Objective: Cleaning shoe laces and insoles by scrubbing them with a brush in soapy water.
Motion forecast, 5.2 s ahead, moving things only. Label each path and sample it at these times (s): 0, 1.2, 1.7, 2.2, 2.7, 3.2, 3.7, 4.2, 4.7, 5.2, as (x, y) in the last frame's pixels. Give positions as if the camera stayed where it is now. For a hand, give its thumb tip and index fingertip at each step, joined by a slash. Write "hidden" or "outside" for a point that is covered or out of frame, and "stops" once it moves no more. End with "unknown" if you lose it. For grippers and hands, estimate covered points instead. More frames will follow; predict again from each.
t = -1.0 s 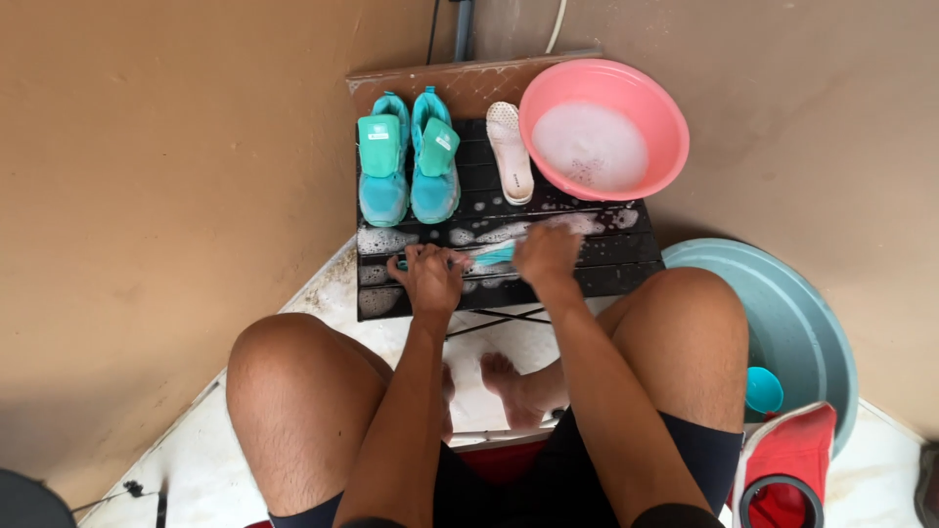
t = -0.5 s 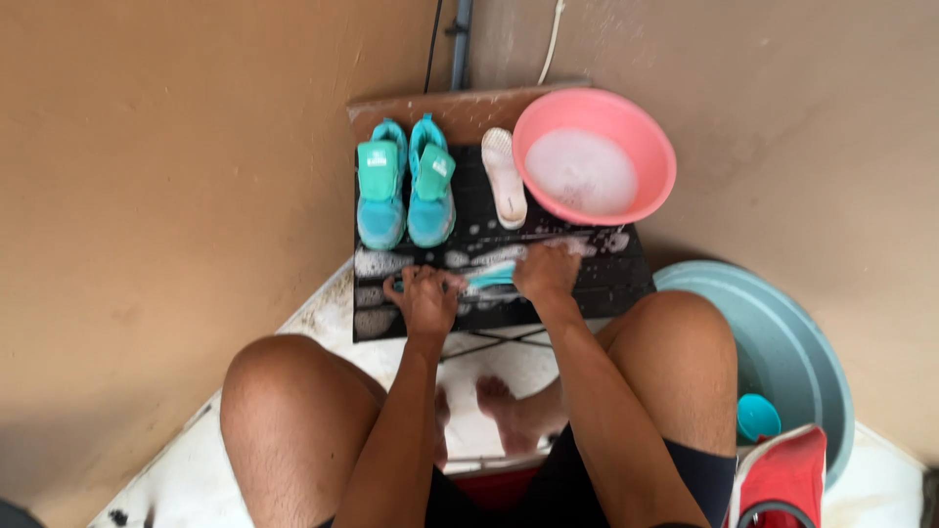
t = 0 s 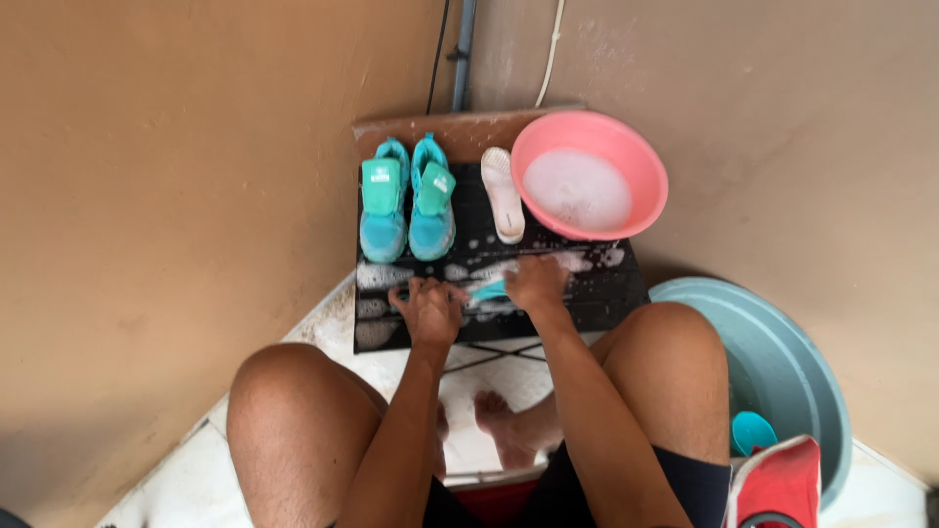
small scrubbing brush: hidden (497, 260) (468, 277) (473, 282) (497, 279) (528, 263) (523, 252) (514, 261) (498, 278) (492, 276)
bunch of turquoise shoelaces: (483, 292) (475, 291) (525, 275) (524, 276) (474, 293) (478, 289) (477, 289) stops
right hand: (508, 268)/(516, 270) (482, 256)/(495, 260) (449, 276)/(462, 277) (453, 282)/(464, 283) (486, 278)/(489, 278) (521, 260)/(531, 264) (518, 252)/(523, 255) (506, 254)/(509, 259) (484, 269)/(490, 274) (480, 267)/(481, 274)

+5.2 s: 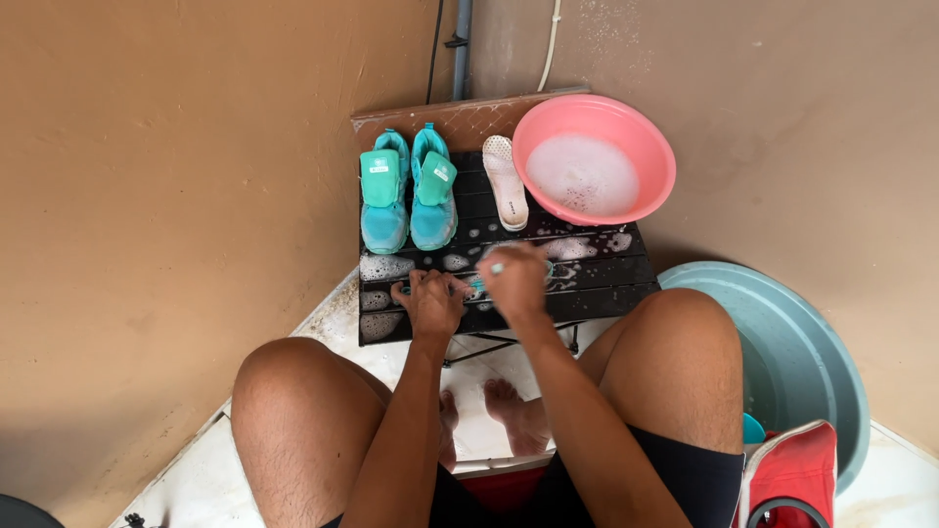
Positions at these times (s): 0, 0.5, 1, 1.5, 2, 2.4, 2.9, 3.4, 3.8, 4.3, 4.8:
small scrubbing brush: (497, 268) (501, 258) (509, 257) (521, 255) (571, 252) (517, 262) (504, 265) (492, 267) (492, 261) (543, 245) hidden
right hand: (485, 260)/(486, 267) (491, 247)/(496, 252) (499, 247)/(506, 252) (513, 242)/(521, 245) (573, 239)/(569, 255) (512, 243)/(506, 263) (541, 236)/(544, 247) (484, 261)/(488, 265) (481, 246)/(484, 265) (538, 240)/(543, 248) (549, 248)/(557, 259)

